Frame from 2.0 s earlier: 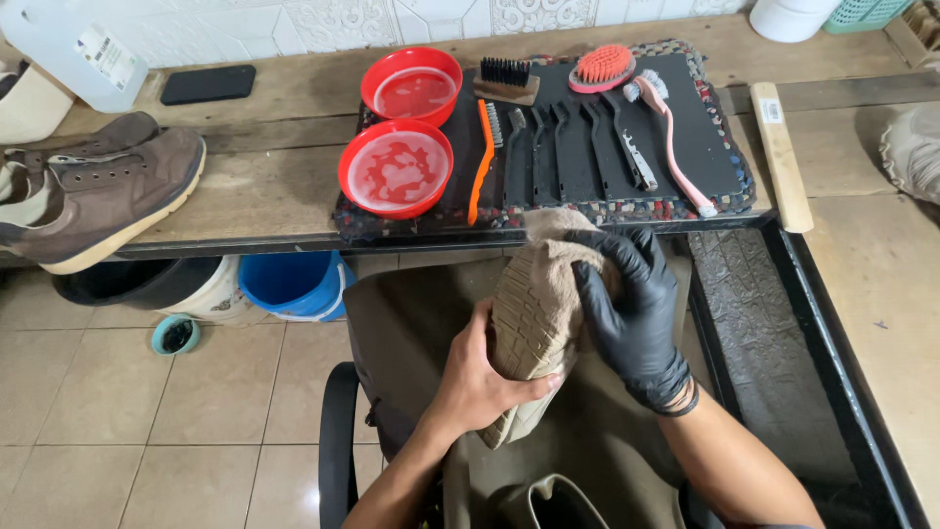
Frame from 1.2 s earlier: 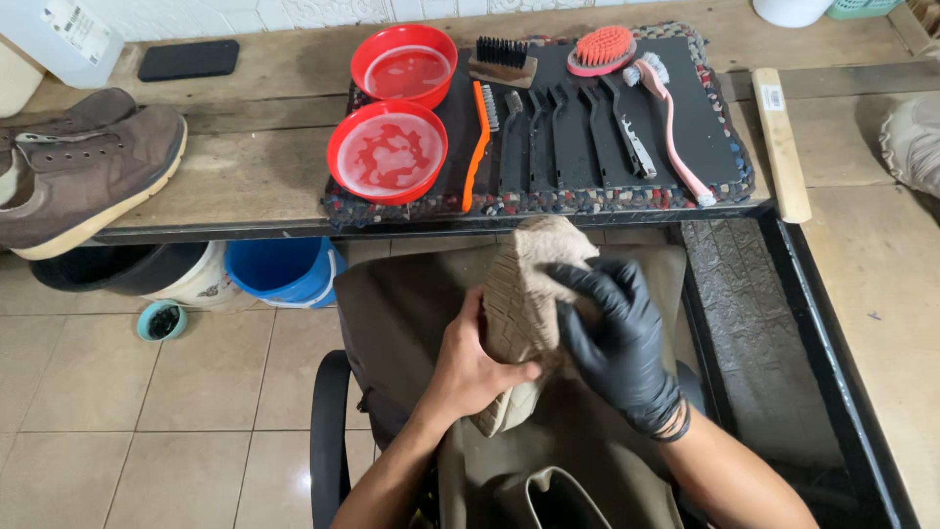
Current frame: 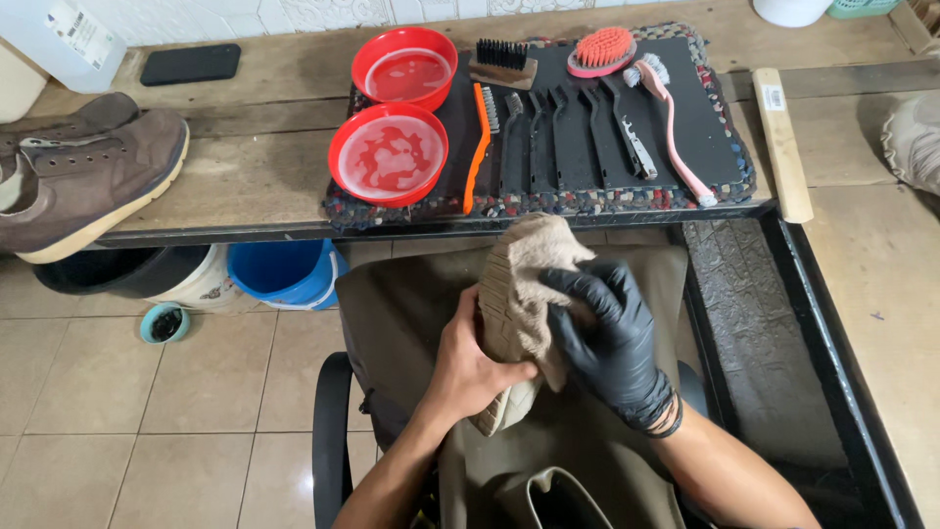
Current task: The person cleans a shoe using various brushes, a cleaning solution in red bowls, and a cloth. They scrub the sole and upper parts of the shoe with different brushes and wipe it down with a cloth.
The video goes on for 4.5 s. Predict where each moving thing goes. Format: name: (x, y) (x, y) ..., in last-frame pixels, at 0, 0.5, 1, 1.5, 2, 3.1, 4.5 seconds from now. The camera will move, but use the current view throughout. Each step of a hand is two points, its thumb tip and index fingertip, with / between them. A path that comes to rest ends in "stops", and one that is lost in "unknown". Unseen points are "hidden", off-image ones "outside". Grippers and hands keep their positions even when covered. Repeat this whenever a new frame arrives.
beige cloth: (540, 282) (550, 292) (549, 290) (550, 291) (556, 293) (577, 294) (571, 283)
left hand: (534, 372)/(497, 290) (536, 374)/(500, 291) (545, 375)/(500, 291) (540, 371)/(501, 291) (546, 378)/(504, 294) (553, 388)/(515, 295) (554, 381)/(510, 294)
right hand: (552, 302)/(544, 272) (562, 289)/(557, 261) (568, 280)/(563, 253) (568, 287)/(559, 261) (574, 279)/(569, 254) (596, 252)/(590, 239) (595, 268)/(598, 251)

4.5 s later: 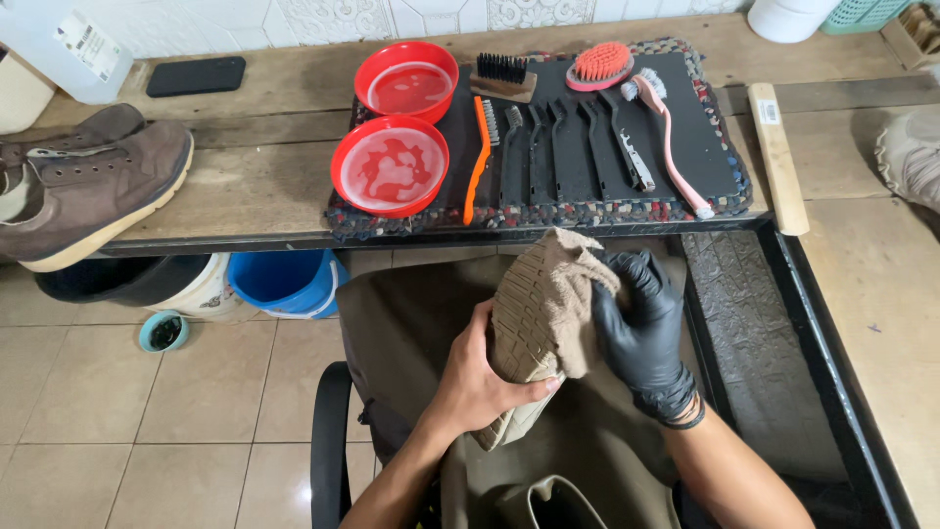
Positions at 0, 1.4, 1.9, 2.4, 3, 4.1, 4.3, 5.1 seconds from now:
beige sneaker: (526, 338) (517, 325) (524, 326) (523, 319) (569, 303) (502, 314) (499, 302) (462, 279)
beige cloth: (573, 294) (647, 313) hidden hidden (910, 369) (910, 369) (910, 369) hidden
small black detail brush: (593, 144) (593, 144) (593, 144) (593, 144) (593, 144) (593, 144) (591, 116) (434, 101)
left hand: (556, 391)/(512, 303) (540, 375)/(497, 296) (539, 391)/(501, 303) (545, 386)/(491, 299) (563, 395)/(522, 316) (529, 333)/(513, 278) (518, 320)/(510, 276) (484, 288)/(474, 256)
right hand: (596, 278)/(599, 261) (708, 314)/(711, 303) unknown

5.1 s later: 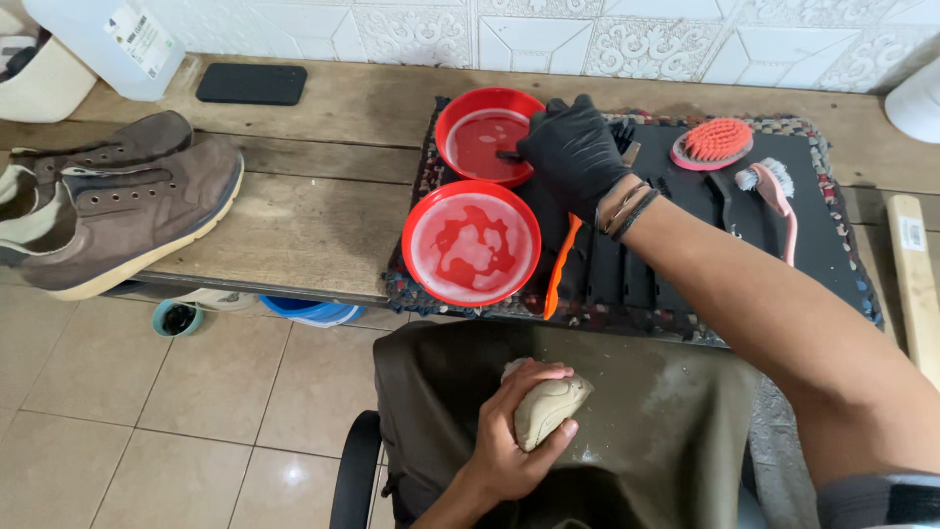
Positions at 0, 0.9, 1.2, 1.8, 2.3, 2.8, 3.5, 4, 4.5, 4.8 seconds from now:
beige sneaker: (546, 404) (560, 480) (584, 490) (578, 480) (578, 477) (577, 479) (578, 479) (544, 460) (540, 461) (535, 449)
small black detail brush: (517, 156) (676, 441) outside (665, 499) (659, 487) (658, 484) (666, 468) (670, 488) (657, 480) (645, 511)
left hand: (573, 423)/(563, 377) (606, 506)/(592, 467) (609, 509)/(624, 480) (609, 496)/(619, 468) (606, 492)/(615, 462) (607, 490)/(612, 459) (612, 491)/(615, 462) (593, 478)/(626, 459) stops
right hand: (522, 149)/(533, 148) (665, 389)/(677, 425) (663, 459)/(693, 522) (663, 434)/(685, 494) (659, 431)/(681, 489) (656, 431)/(673, 486) (665, 410)/(683, 466) (657, 438)/(696, 479) (644, 437)/(680, 469) (634, 447)/(676, 488)

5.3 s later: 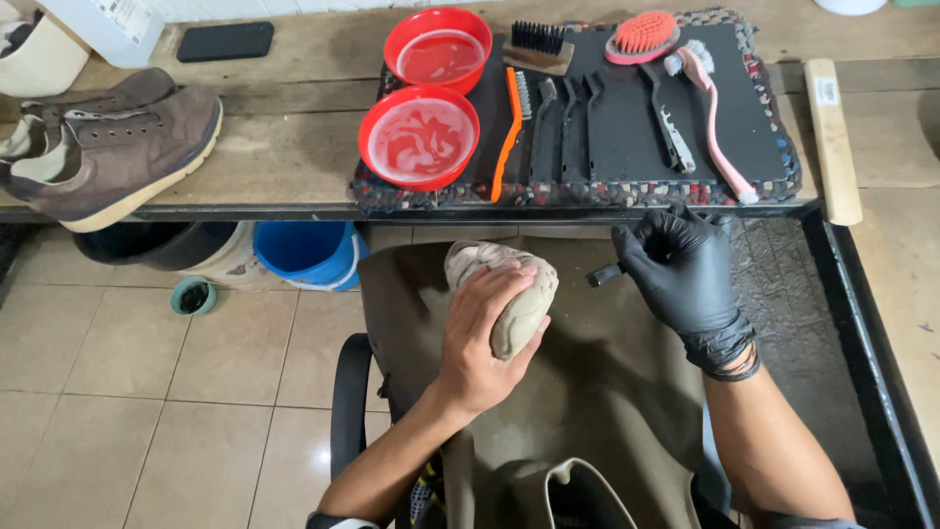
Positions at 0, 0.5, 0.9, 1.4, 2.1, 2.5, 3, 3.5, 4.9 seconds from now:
beige sneaker: (511, 298) (517, 304) (533, 329) (533, 342) (513, 319) (524, 329) (519, 317) (517, 306) (494, 292)
small black detail brush: (617, 269) (605, 283) (610, 278) (574, 281) (563, 287) (580, 262) (604, 263) (581, 301) (572, 279)
left hand: (546, 318)/(532, 281) (545, 332)/(522, 291) (544, 341)/(531, 289) (538, 332)/(532, 286) (539, 331)/(530, 288) (546, 345)/(539, 301) (551, 330)/(537, 288) (553, 329)/(540, 293) (530, 310)/(520, 283)
right hand: (617, 231)/(635, 265) (601, 243)/(623, 278) (606, 232)/(630, 270) (575, 225)/(608, 262) (556, 224)/(596, 264) (572, 223)/(607, 259) (598, 214)/(628, 251) (573, 244)/(593, 293) (576, 237)/(586, 279)

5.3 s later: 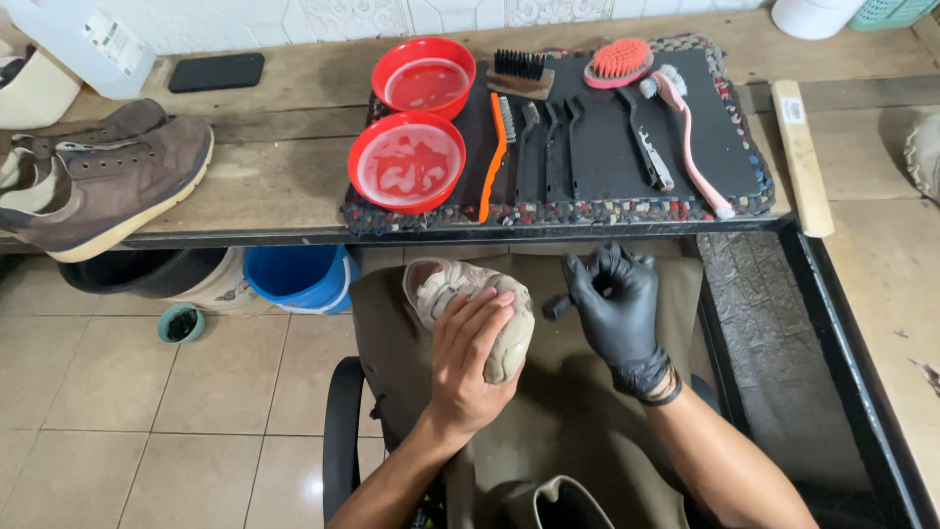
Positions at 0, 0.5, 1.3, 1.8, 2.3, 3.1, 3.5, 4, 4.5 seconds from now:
beige sneaker: (485, 312) (485, 317) (495, 325) (495, 334) (495, 366) (488, 334) (485, 316) (497, 328) (515, 382)
small black detail brush: (570, 300) (561, 300) (537, 307) (541, 305) (568, 238) (461, 75) (455, 80) (439, 133) (550, 249)
left hand: (523, 332)/(511, 305) (524, 331)/(509, 304) (499, 308)/(479, 276) (525, 344)/(498, 275) (518, 333)/(500, 289) (504, 347)/(487, 273) (503, 337)/(489, 264) (515, 348)/(502, 275) (544, 413)/(524, 308)
right hand: (555, 256)/(570, 304) (556, 252)/(579, 290) (488, 390)/(529, 300) (491, 365)/(522, 302) (567, 265)/(561, 238) (491, 77)/(482, 68) (486, 85)/(469, 62) (458, 109)/(448, 105) (564, 224)/(565, 215)

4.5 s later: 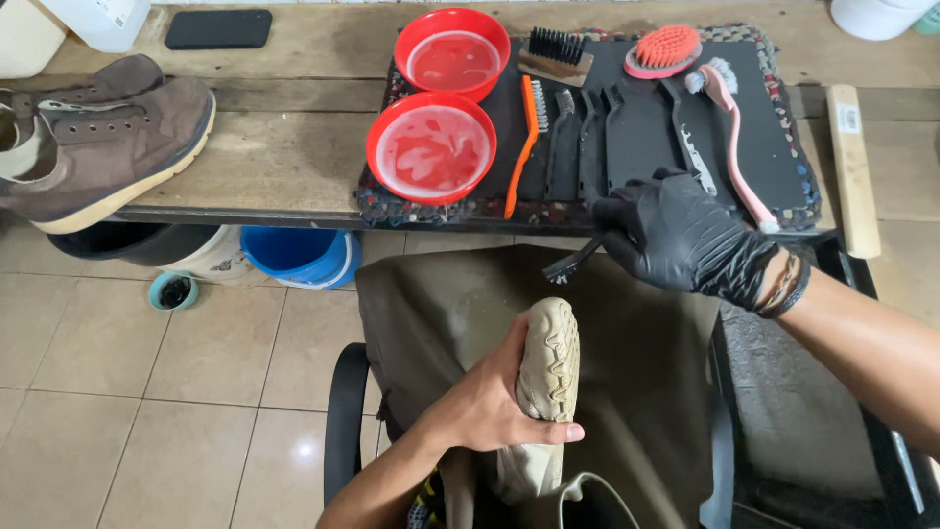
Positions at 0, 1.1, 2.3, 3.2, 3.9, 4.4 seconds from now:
beige sneaker: (542, 397) (566, 413) (554, 406) (560, 358) (563, 340) (559, 348)
small black detail brush: (585, 254) (601, 317) (586, 337) (598, 277) (649, 210) (643, 215)
left hand: (575, 436)/(553, 316) (604, 456)/(579, 324) (593, 434)/(566, 314) (598, 389)/(559, 270) (602, 369)/(564, 240) (598, 375)/(559, 250)
right hand: (603, 230)/(603, 218) (601, 260)/(649, 283) (583, 278)/(623, 284) (616, 212)/(655, 249) (681, 164)/(711, 205) (662, 167)/(700, 207)

